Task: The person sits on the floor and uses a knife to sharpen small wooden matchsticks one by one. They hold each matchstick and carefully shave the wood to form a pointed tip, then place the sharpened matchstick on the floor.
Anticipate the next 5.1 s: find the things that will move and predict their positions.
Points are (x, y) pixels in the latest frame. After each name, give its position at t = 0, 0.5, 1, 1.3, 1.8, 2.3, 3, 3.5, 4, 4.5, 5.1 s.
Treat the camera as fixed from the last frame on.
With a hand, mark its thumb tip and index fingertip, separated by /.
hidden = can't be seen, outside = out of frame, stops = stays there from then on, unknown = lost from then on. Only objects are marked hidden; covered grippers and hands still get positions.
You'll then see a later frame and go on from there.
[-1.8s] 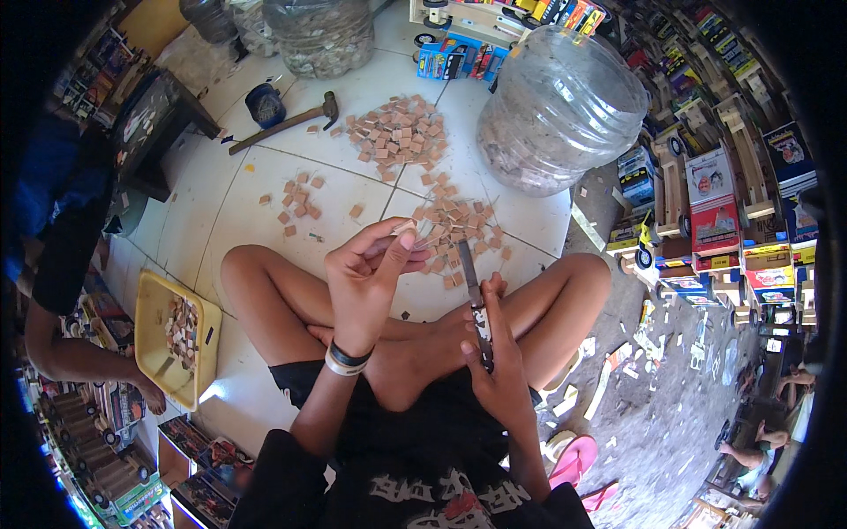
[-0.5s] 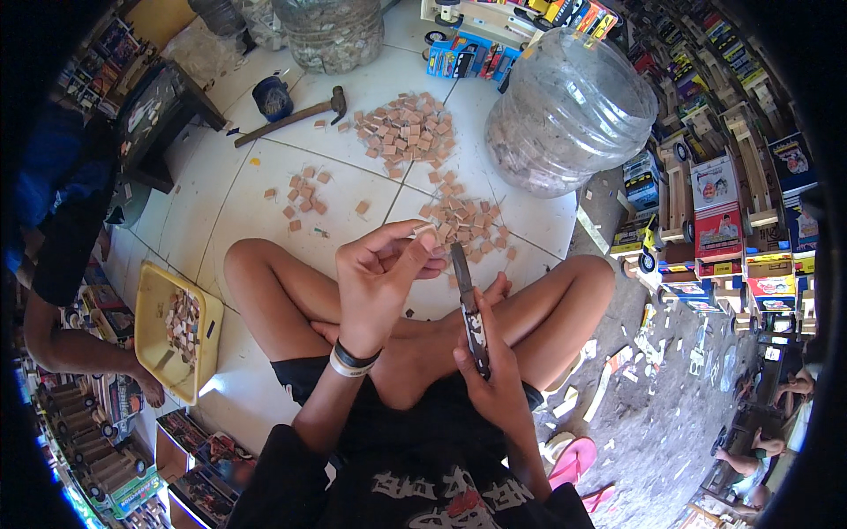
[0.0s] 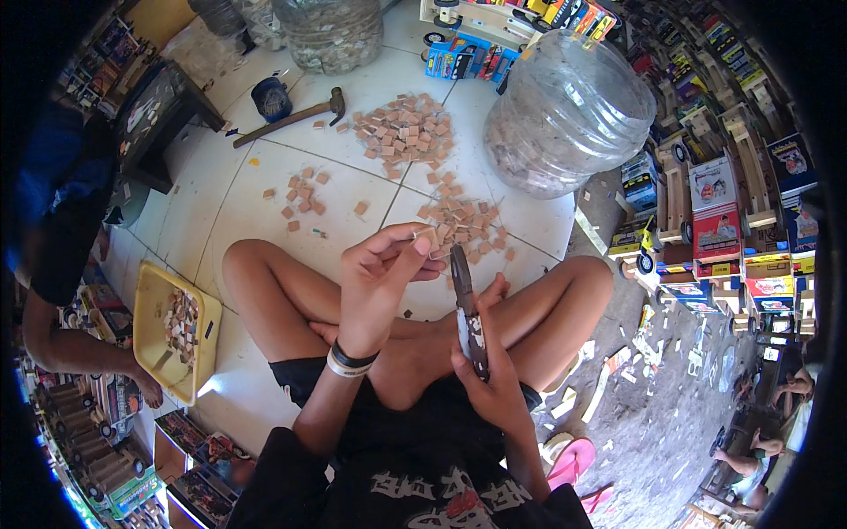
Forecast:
metal pliers with worn handles: (467, 308) (440, 339) (446, 334) (457, 321) (456, 323) (436, 335) (504, 308) (464, 320) (458, 320) (459, 315) (452, 309)
small wooden square with pin: (425, 237) (406, 279) (417, 268) (420, 269) (422, 280) (403, 293) hidden hidden hidden hidden hidden
left hand: (423, 243)/(426, 223) (419, 292)/(433, 284) (410, 276)/(427, 254) (422, 274)/(423, 271) (431, 287)/(425, 284) (406, 297)/(404, 291) (419, 266)/(424, 247) (419, 275)/(426, 263) (426, 275)/(434, 263) (433, 275)/(439, 260) (433, 268)/(433, 253)
right hand: (452, 358)/(468, 304) (437, 393)/(430, 341) (444, 378)/(455, 320) (449, 378)/(452, 319) (449, 382)/(446, 323) (414, 379)/(417, 374) (482, 340)/(494, 317) (457, 356)/(466, 336) (450, 358)/(461, 337) (448, 359)/(457, 333) (458, 355)/(466, 314)

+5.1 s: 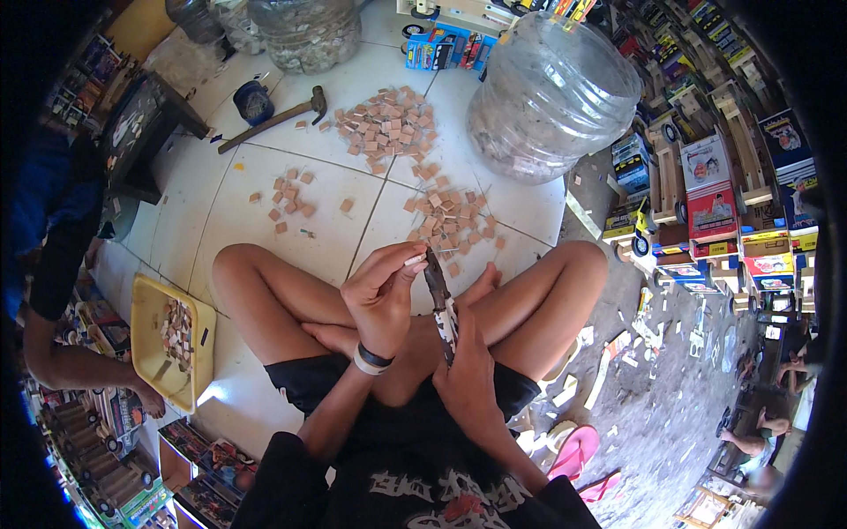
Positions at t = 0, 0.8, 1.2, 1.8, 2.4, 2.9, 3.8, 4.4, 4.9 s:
metal pliers with worn handles: (442, 302) (448, 304) (445, 319) (431, 324) (433, 318) (432, 318) (466, 304) (482, 311) (475, 315)
small wooden square with pin: (414, 259) (389, 247) (397, 256) (392, 267) (387, 254) (392, 268) (368, 233) (347, 216) (327, 200)
left hand: (419, 262)/(418, 246) (392, 248)/(397, 243) (392, 262)/(420, 246) (400, 280)/(417, 252) (390, 263)/(399, 263) (399, 275)/(404, 273) (370, 238)/(373, 234) (331, 219)/(322, 208) (402, 236)/(407, 219)
right hand: (451, 348)/(457, 307) (450, 344)/(458, 291) (442, 370)/(441, 314) (443, 364)/(441, 305) (424, 367)/(432, 309) (421, 368)/(434, 307) (447, 338)/(455, 333) (466, 341)/(464, 332) (459, 348)/(462, 329)

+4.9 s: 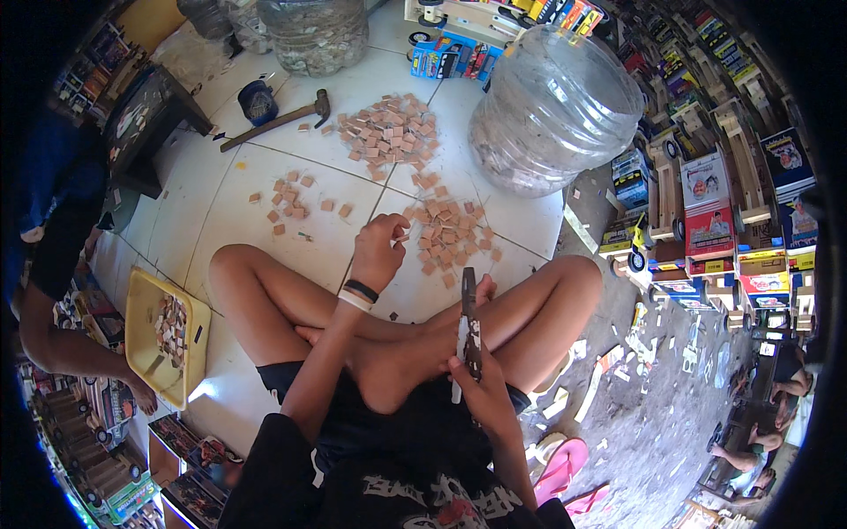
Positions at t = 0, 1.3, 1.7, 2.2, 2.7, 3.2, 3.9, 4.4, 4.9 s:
metal pliers with worn handles: (468, 325) (439, 318) (448, 304) (451, 313) (449, 315) (437, 318) (441, 320) (453, 316) (449, 317)
small wooden square with pin: (400, 233) (418, 255) (408, 247) (404, 256) (402, 258) (408, 260) (405, 259) (389, 257) (394, 260)
left hand: (398, 244)/(405, 226) (425, 262)/(429, 244) (411, 253)/(414, 241) (399, 250)/(410, 257) (400, 252)/(410, 263) (410, 267)/(412, 253) (406, 267)/(407, 253) (391, 261)/(400, 264) (396, 263)/(403, 272)
right hand: (450, 358)/(455, 339) (433, 358)/(428, 325) (443, 343)/(461, 300) (450, 352)/(464, 302) (445, 353)/(459, 301) (439, 359)/(450, 303) (444, 362)/(451, 305) (453, 356)/(462, 302) (447, 356)/(456, 302)

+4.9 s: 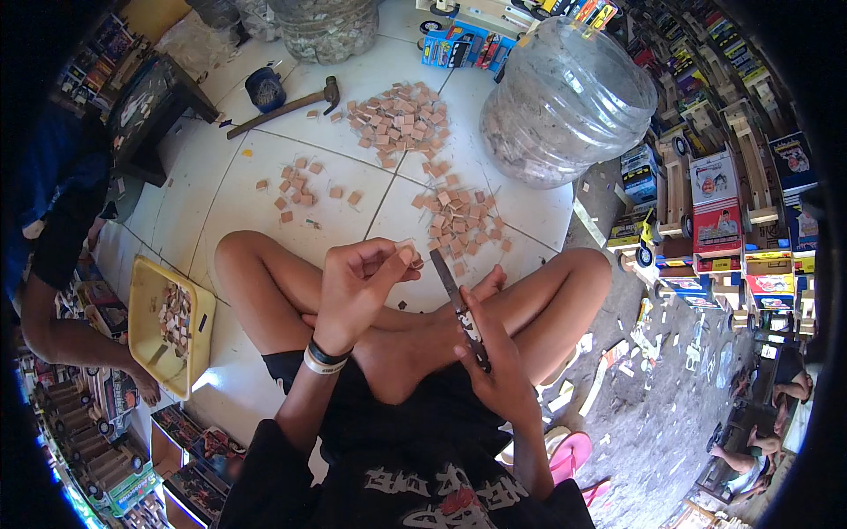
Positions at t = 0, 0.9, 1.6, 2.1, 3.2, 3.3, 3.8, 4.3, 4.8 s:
metal pliers with worn handles: (461, 307) (433, 337) (434, 323) (438, 318) (430, 321) (425, 322) (483, 304) (504, 305) (488, 309)
small wooden square with pin: (406, 247) (394, 267) (397, 249) (402, 269) (396, 271) (396, 271) hidden hidden hidden
left hand: (408, 251)/(415, 260) (400, 287)/(419, 272) (393, 253)/(402, 254) (405, 274)/(408, 273) (399, 279)/(404, 276) (398, 278)/(403, 276) (339, 235)/(334, 221) (434, 260)/(430, 245) (428, 255)/(430, 244)
right hand: (458, 346)/(468, 291) (444, 386)/(422, 340) (430, 374)/(436, 313) (435, 369)/(426, 322) (415, 368)/(402, 359) (408, 365)/(400, 369) (464, 337)/(471, 318) (480, 336)/(486, 321) (469, 342)/(477, 323)

